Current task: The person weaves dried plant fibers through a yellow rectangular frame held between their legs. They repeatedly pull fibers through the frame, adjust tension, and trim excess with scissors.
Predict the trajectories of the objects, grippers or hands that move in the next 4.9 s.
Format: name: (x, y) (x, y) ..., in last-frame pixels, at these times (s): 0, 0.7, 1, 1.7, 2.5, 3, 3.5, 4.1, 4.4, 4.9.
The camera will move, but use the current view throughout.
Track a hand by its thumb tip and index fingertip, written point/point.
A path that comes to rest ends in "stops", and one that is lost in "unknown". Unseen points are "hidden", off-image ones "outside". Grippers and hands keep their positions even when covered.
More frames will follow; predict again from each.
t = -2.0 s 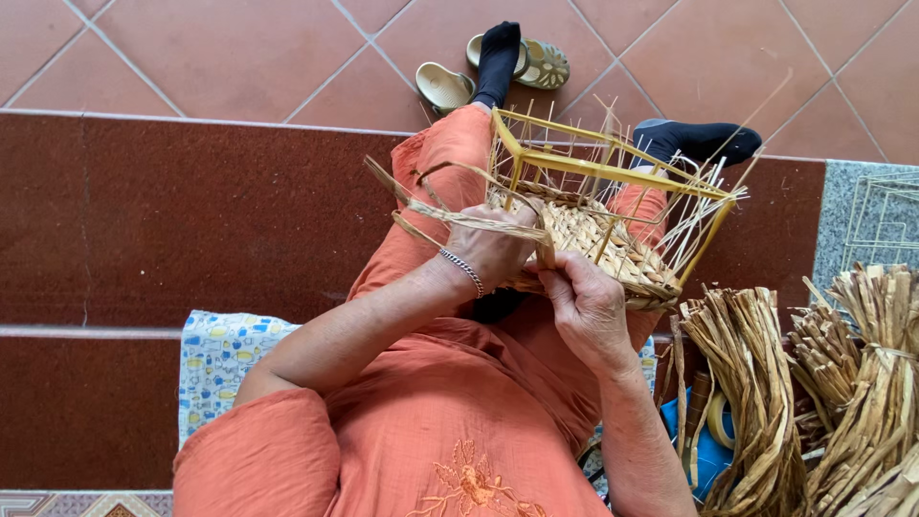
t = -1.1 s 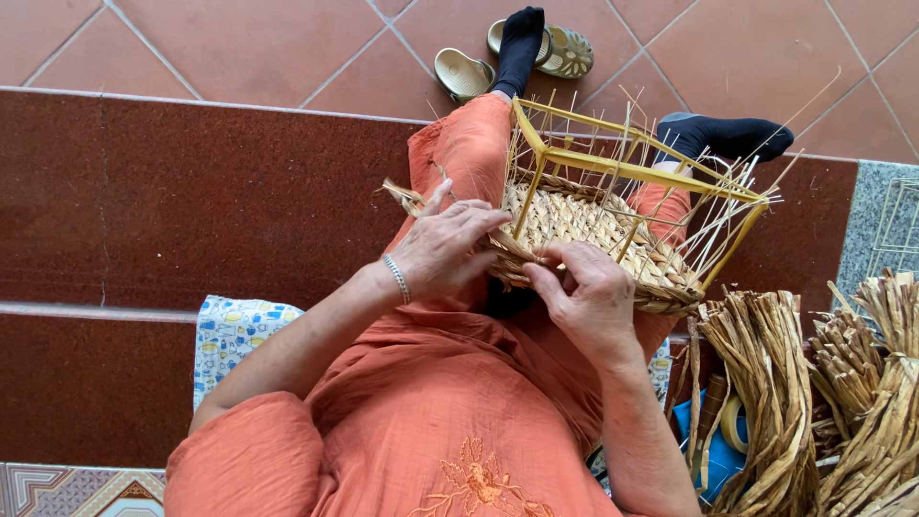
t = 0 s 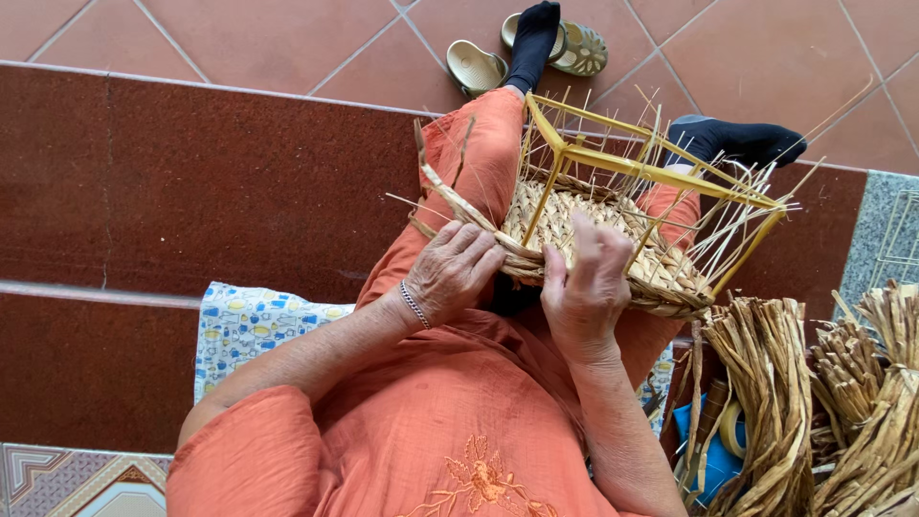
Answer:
yellow rectangular basket frame with woven base: (632, 208) (633, 207) (630, 212) (626, 217) (631, 201) (627, 202) (624, 206) (620, 201) (621, 205) (666, 202)
left hand: (494, 265)/(501, 251) (446, 187)/(448, 190) (526, 234)/(533, 221) (528, 235)/(543, 215) (465, 200)/(469, 208) (404, 190)/(417, 201) (350, 188)/(312, 187) (489, 255)/(470, 247) (496, 212)/(479, 201) (497, 290)/(503, 267)
right hand: (546, 243)/(577, 213) (531, 267)/(537, 238) (546, 243)/(556, 235) (529, 257)/(528, 254) (555, 291)/(577, 269) (530, 282)/(539, 256) (533, 251)/(538, 242) (533, 244)/(535, 234) (518, 248)/(535, 246) (651, 212)/(669, 215)

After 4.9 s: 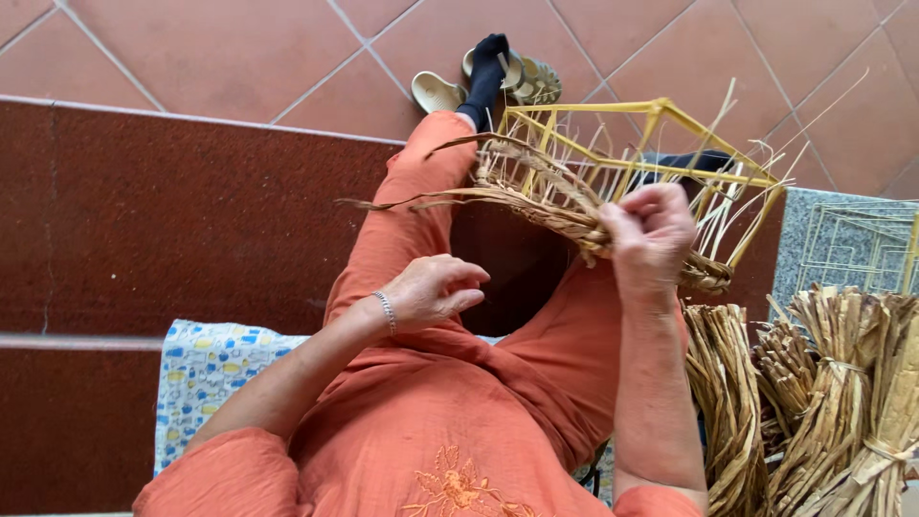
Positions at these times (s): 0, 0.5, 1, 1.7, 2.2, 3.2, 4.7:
yellow rectangular basket frame with woven base: (625, 194) (609, 207) (609, 211) (633, 236) (619, 239) (642, 242) (656, 238)
left hand: (478, 293)/(481, 270) (471, 176)/(459, 157) (487, 203)/(470, 151) (621, 300)/(622, 294) (728, 323)/(734, 326) (602, 330)/(630, 315) (636, 338)/(661, 334)
right hand: (612, 204)/(629, 205) (710, 287)/(736, 287) (658, 296)/(659, 277) (663, 304)/(657, 300) (666, 307)/(658, 302) (649, 308)/(655, 298) (695, 364)/(701, 369)

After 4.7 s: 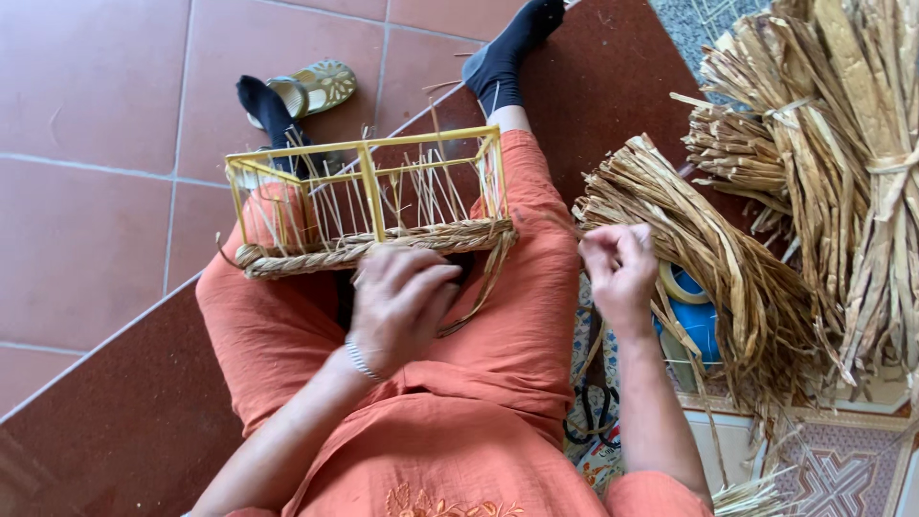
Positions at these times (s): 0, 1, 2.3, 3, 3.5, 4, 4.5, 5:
short dried fiber strand: (639, 273) (399, 269) (441, 226) hidden hidden hidden hidden hidden
long dried fiber strand: hidden hidden hidden hidden hidden hidden (644, 286) (646, 320)
left hand: (449, 286)/(451, 272) (490, 245)/(486, 234) (458, 244)/(455, 202) (439, 276)/(444, 232) (436, 245)/(438, 215) (407, 300)/(401, 289) (303, 287)/(290, 265) (418, 306)/(421, 296)
right hand: (582, 242)/(591, 243) (501, 241)/(505, 239) (485, 235)/(480, 224) (474, 234)/(471, 229) (466, 240)/(474, 234) (469, 228)/(474, 223) (564, 217)/(566, 216) (608, 273)/(617, 275)

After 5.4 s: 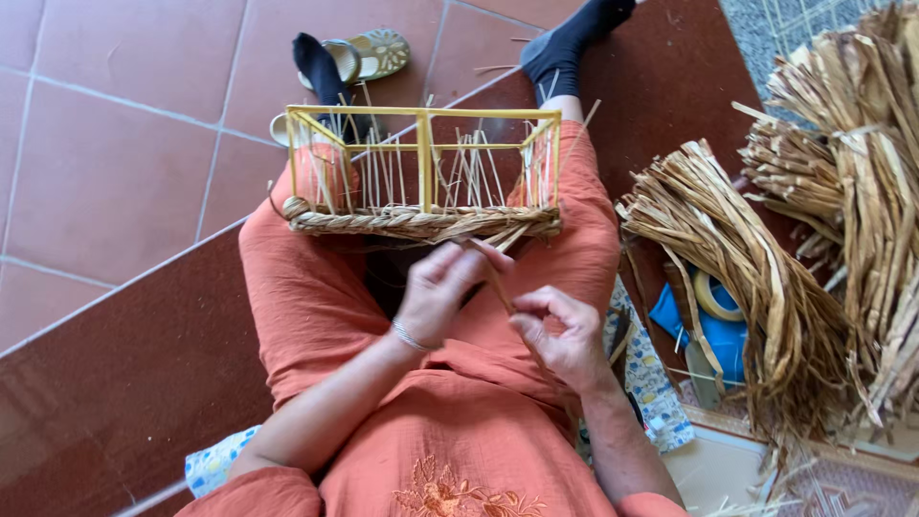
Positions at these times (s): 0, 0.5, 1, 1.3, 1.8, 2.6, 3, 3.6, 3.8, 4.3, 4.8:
yellow rectangular basket frame with woven base: (425, 172) (413, 172) (409, 171) (406, 171) (413, 174) stops
long dried fiber strand: (514, 313) (122, 268) (284, 243) (295, 240) (302, 223) (300, 238) (304, 239) (304, 347) (280, 343) (277, 337) (280, 328)
left hand: (479, 253)/(497, 256) (283, 208)/(297, 195) (470, 221)/(467, 213) (489, 234)/(481, 227) (484, 268)/(471, 237) (466, 276)/(477, 253) (486, 210)/(478, 211) (488, 283)/(490, 259) (444, 242)/(455, 204) (454, 230)/(452, 225) (435, 243)/(422, 232)
right hand: (514, 320)/(520, 307) (505, 215)/(508, 210) (500, 230)/(507, 207) (500, 246)/(507, 241) (509, 209)/(522, 176) (495, 220)/(496, 210) (501, 224)/(500, 213) (482, 225)/(483, 215) (483, 239)/(481, 222) (483, 226)/(483, 217) (476, 213)/(485, 192)

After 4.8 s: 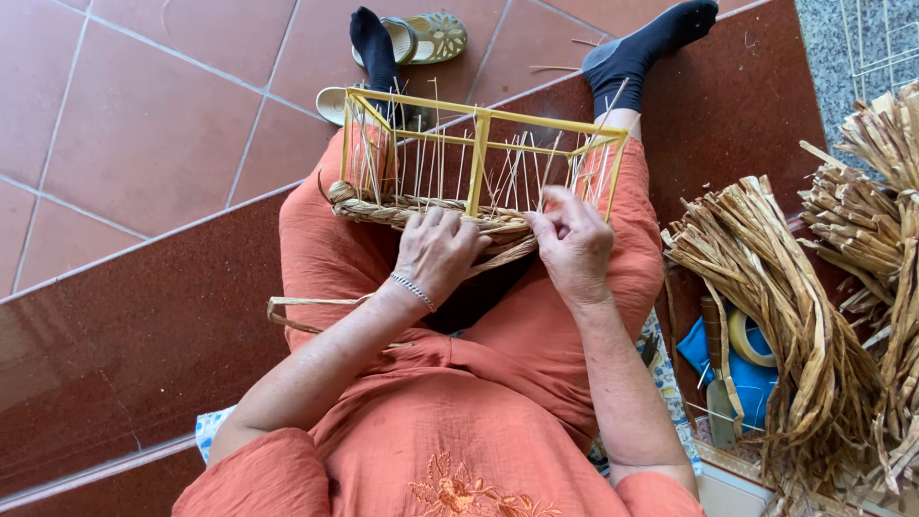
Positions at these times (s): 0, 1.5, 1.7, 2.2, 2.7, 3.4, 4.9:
long dried fiber strand: (316, 302) (411, 107) (393, 102) (385, 156) (377, 158) (359, 234) (271, 356)
left hand: (481, 239)/(470, 225) (500, 203)/(487, 205) (486, 190)/(487, 190) (497, 250)/(499, 209) (474, 239)/(473, 228) (471, 285)/(470, 250) (497, 264)/(491, 258)
right hand: (529, 215)/(543, 195) (526, 227)/(524, 217) (524, 223)/(525, 214) (509, 234)/(509, 227) (511, 215)/(522, 220) (505, 209)/(497, 206) (502, 218)/(502, 216)

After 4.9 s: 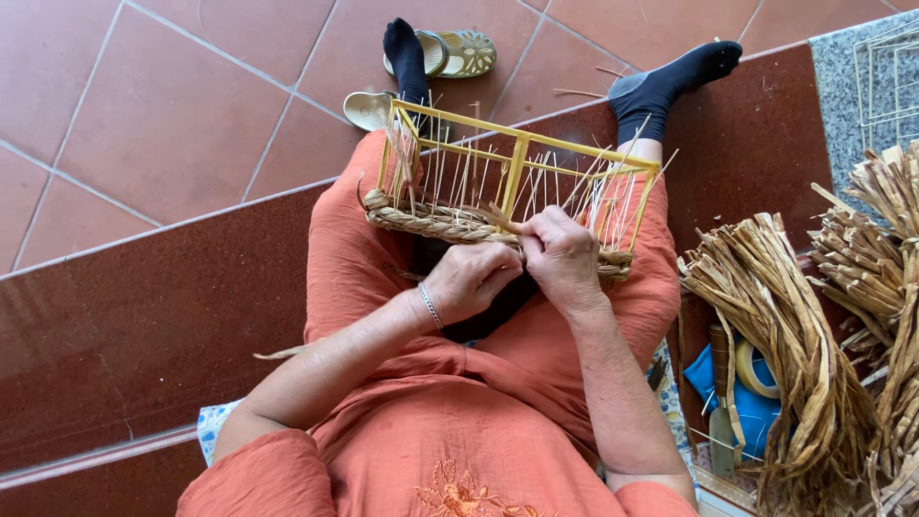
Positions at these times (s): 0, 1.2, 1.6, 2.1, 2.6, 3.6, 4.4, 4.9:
long dried fiber strand: (294, 350) (431, 303) (431, 303) (431, 303) (387, 314) (380, 314) hidden hidden
long dried fiber strand: hidden hidden (720, 337) (643, 325) (240, 231) (372, 209) (345, 219) (344, 232)
left hand: (517, 274)/(511, 267) (473, 232)/(449, 228) (474, 245)/(463, 227) (545, 292)/(554, 280) (56, 187)/(56, 173) (503, 284)/(480, 260) (471, 215)/(480, 188) (515, 205)/(504, 203)
right hand: (526, 229)/(526, 228) (699, 278)/(709, 271) (720, 281)/(721, 282) (548, 296)/(558, 284) (531, 237)/(535, 221) (526, 218)/(542, 180) (508, 217)/(513, 211) (519, 209)/(530, 196)

